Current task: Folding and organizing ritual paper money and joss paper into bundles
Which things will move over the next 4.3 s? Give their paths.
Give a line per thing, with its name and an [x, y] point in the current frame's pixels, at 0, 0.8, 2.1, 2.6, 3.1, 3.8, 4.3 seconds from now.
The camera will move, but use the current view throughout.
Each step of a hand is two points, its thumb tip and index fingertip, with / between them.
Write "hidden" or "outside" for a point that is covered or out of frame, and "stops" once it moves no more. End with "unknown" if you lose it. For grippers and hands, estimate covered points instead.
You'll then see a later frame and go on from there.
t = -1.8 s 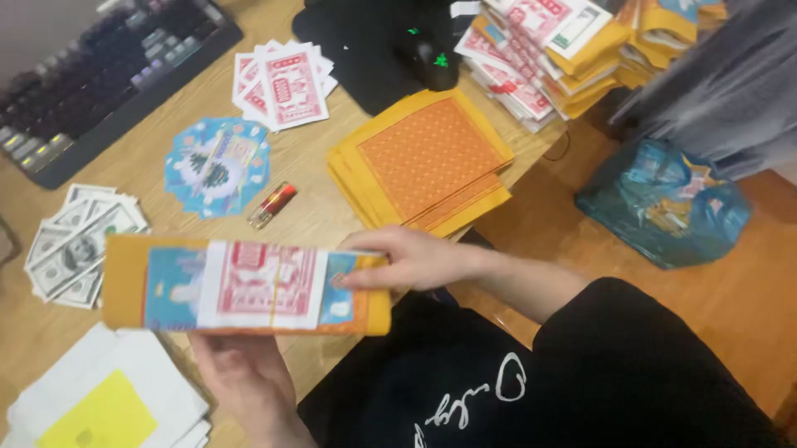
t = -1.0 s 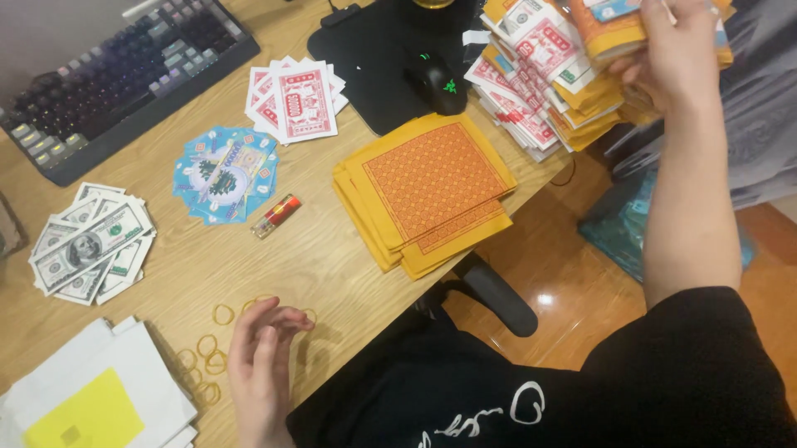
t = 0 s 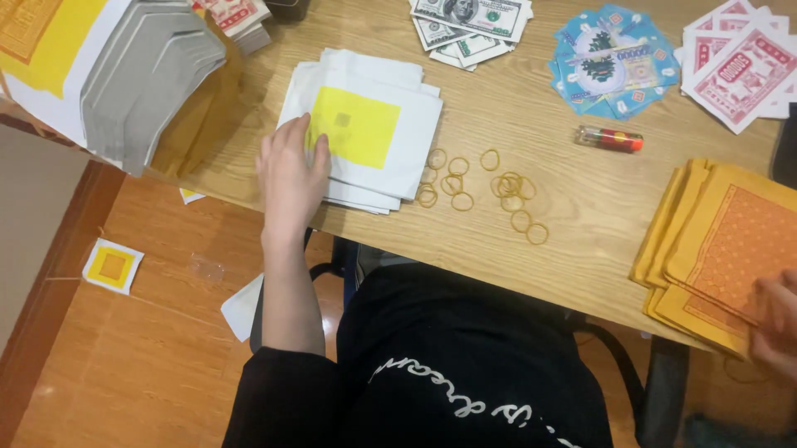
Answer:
orange patterned joss paper sheets: [747, 249] [771, 236] [771, 205] [670, 191] [615, 174] [601, 227] [632, 353]
white joss paper sheets with yellow square: [355, 127] [352, 118] [614, 182] [562, 234] [576, 256] [555, 266] [689, 368]
left hand: [321, 140]/[308, 118] [335, 164]/[358, 132] [603, 159]/[587, 159] [551, 182]/[564, 132] [539, 208]/[535, 212] [521, 238]/[545, 214] [574, 296]/[606, 292]
right hand: [764, 329]/[770, 326] outside [775, 233]/[757, 168] [635, 260]/[646, 216] outside/[691, 176] [640, 272]/[651, 285] [687, 319]/[635, 302]

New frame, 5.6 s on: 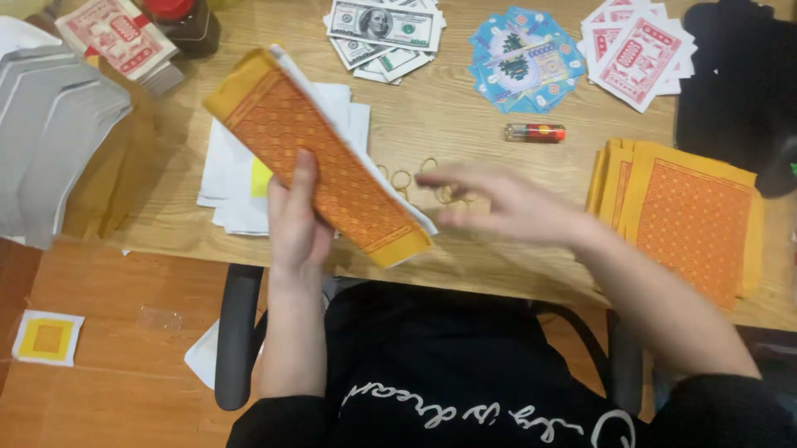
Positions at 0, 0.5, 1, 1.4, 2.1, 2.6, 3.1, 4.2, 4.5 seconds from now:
orange patterned joss paper sheets: [318, 158] [291, 176] [323, 175] [411, 189] [402, 214] [411, 213] [403, 209] [456, 162] [441, 169]
white joss paper sheets with yellow square: [355, 147] [323, 163] [357, 162] [388, 183] [440, 217] [448, 216] [439, 211] [500, 169] [483, 175]
imitation hundred-dollar note: [380, 24] [370, 21] [390, 102] [416, 205] [400, 215] [410, 214] [399, 208] [459, 182] [443, 184]
blue imitation banknote: [526, 60] [526, 60] [526, 60] [526, 60] [526, 60] [524, 59] [512, 45] [511, 120] [485, 133]
left hand: [306, 139]/[310, 143] [272, 165]/[282, 147] [309, 151]/[320, 140] [373, 148]/[415, 161] [395, 193]/[404, 186] [405, 192]/[412, 186] [400, 186]/[406, 168] [446, 164]/[446, 139] [433, 173]/[427, 152]
right hand: [435, 221]/[417, 170] [389, 55]/[367, 7] unknown

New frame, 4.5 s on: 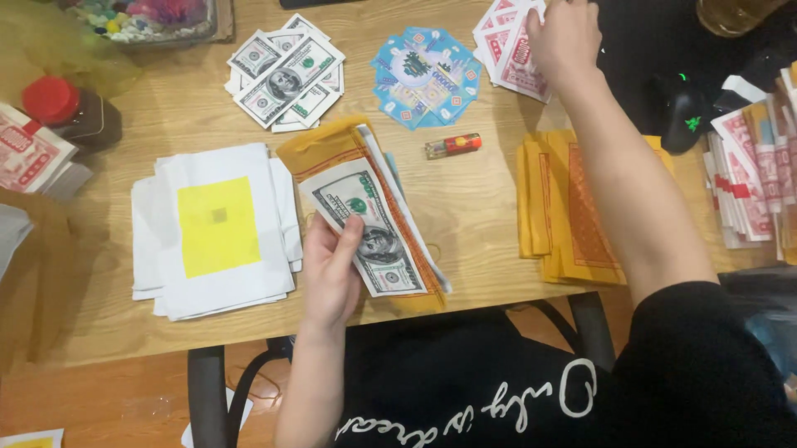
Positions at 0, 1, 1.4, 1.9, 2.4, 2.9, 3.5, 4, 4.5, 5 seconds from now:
orange patterned joss paper sheets: [364, 214] [406, 201] [400, 215] [365, 203] [381, 212] [386, 190] [179, 300] [312, 274] [363, 292] [368, 302]
white joss paper sheets with yellow square: [405, 209] hidden hidden hidden hidden [367, 142] hidden hidden hidden hidden
imitation hundred-dollar note: [367, 229] [412, 200] [411, 218] [375, 205] [382, 207] [401, 210] [189, 303] [320, 278] [358, 292] [361, 303]
red and white ritual banknote: [526, 60] [436, 196] [440, 211] [416, 188] [421, 189] [413, 228] [200, 303] [326, 286] [374, 306] [380, 326]
yellow rubber band: hidden hidden hidden hidden hidden hidden [362, 207] [362, 211] [394, 281] [408, 309]
left hand: [354, 222]/[347, 199] [388, 188]/[383, 168] [386, 209]/[377, 181] [352, 200]/[340, 181] [357, 197]/[352, 178] [370, 227]/[343, 187] [149, 313]/[177, 275] [275, 268]/[287, 236] [340, 263]/[356, 235] [349, 288]/[365, 260]
right hand: [530, 14]/[547, 22] [471, 222]/[481, 210] [453, 255]/[468, 249] [452, 271]/[427, 252] [440, 246]/[418, 231] [416, 219]/[423, 194] [362, 209]/[357, 193] [365, 205]/[361, 195] [415, 292]/[381, 269] [438, 292]/[405, 301]

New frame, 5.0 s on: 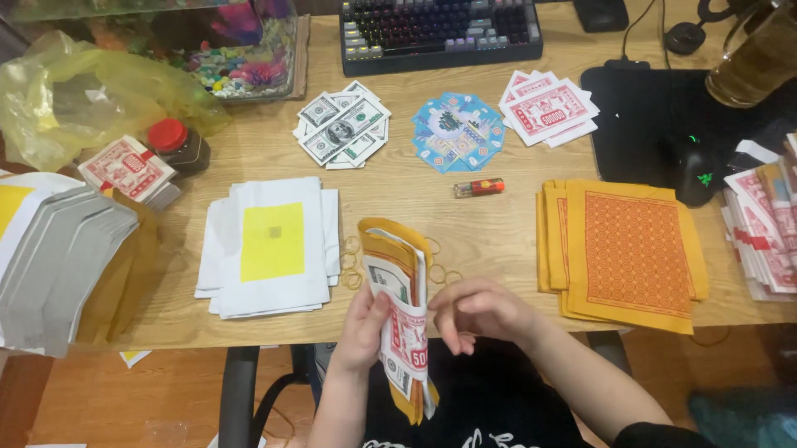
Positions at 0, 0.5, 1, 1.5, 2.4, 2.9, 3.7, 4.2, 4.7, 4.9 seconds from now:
orange patterned joss paper sheets: [398, 317] [418, 259] [419, 200] [479, 198] [665, 225] [742, 196] outside hidden hidden hidden
white joss paper sheets with yellow square: hidden [422, 218] [418, 191] hidden hidden hidden hidden hidden hidden hidden
imitation hundred-dollar note: [391, 324] [419, 276] [444, 249] [469, 222] [633, 231] [716, 202] outside hidden hidden hidden
red and white ritual banknote: [408, 339] [426, 287] [453, 258] [481, 229] [691, 238] hidden hidden hidden hidden hidden
orange patterned joss paper sheets: [631, 255] [631, 255] [631, 255] [631, 255] [631, 255] [631, 255] [631, 255] [644, 247] [641, 241] [601, 226]
white joss paper sheets with yellow square: [273, 243] [273, 243] [273, 243] [273, 243] [273, 243] [273, 243] [273, 243] [275, 240] [286, 216] [368, 208]
left hand: [385, 298]/[399, 278] [403, 273]/[390, 256] [464, 244]/[454, 247] [407, 213]/[410, 190] [506, 282]/[508, 231] [436, 281]/[449, 250] [268, 265]/[253, 250] [270, 264]/[223, 245] [261, 234]/[253, 215] [336, 228]/[321, 188]
right hand: [463, 305]/[433, 309] [432, 280]/[430, 250] [466, 228]/[456, 224] [488, 211]/[501, 191] [709, 236]/[632, 186] unknown

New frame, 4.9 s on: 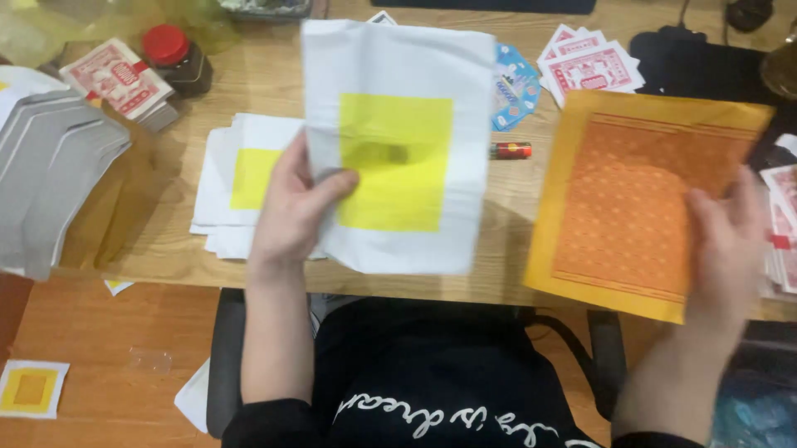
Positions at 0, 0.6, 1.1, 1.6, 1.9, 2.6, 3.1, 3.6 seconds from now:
orange patterned joss paper sheets: [641, 205] [633, 164] [642, 185] [592, 137] [583, 169] [568, 112] [588, 285] [509, 183]
white joss paper sheets with yellow square: [394, 156] [530, 200] [535, 199] [542, 225] [522, 239] [535, 186] [549, 149] [564, 107]
left hand: [359, 172]/[346, 126] [495, 171]/[498, 171] [493, 171]/[496, 173] [502, 208]/[501, 209] [530, 213]/[481, 224] [461, 194]/[470, 178] [491, 245]/[529, 233] [503, 179]/[484, 157]
right hand: [673, 190]/[714, 162] [604, 205]/[613, 162] [607, 207]/[621, 159] [616, 231]/[632, 175] [590, 235]/[565, 211] [617, 196]/[599, 146] [641, 212]/[597, 230] [576, 128]/[526, 106]

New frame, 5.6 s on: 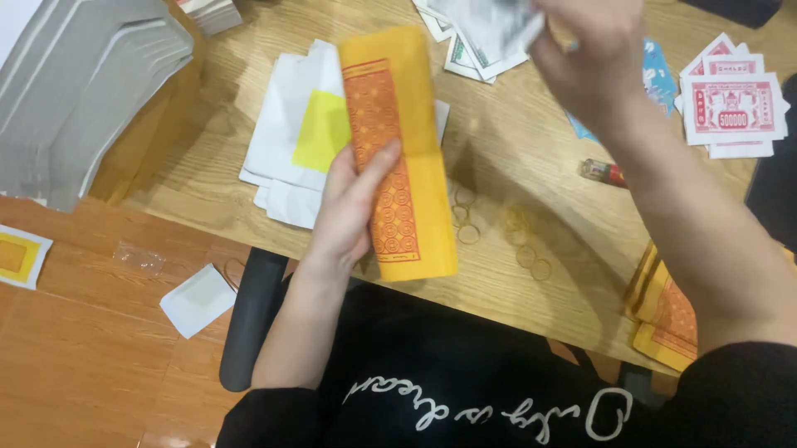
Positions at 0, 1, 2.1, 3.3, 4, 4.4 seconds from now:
orange patterned joss paper sheets: [396, 154] [448, 186] [558, 153] [521, 171] [631, 215] [640, 223]
imitation hundred-dollar note: [496, 27] [452, 187] [558, 166] [516, 179] [638, 222] [647, 227]
blue imitation banknote: hidden [624, 74] [647, 164] [641, 134] hidden hidden
red and white ritual banknote: [732, 107] [732, 107] [732, 107] [748, 69] [696, 221] [683, 231]
left hand: [396, 145]/[401, 127] [437, 186]/[449, 154] [542, 168]/[552, 135] [509, 181]/[521, 142] [608, 225]/[621, 186] [652, 225]/[632, 179]
right hand: [544, 11]/[535, 23] [604, 93]/[631, 63] [653, 177]/[634, 140] [782, 107]/[768, 82] [661, 260]/[674, 243] [698, 295]/[677, 250]

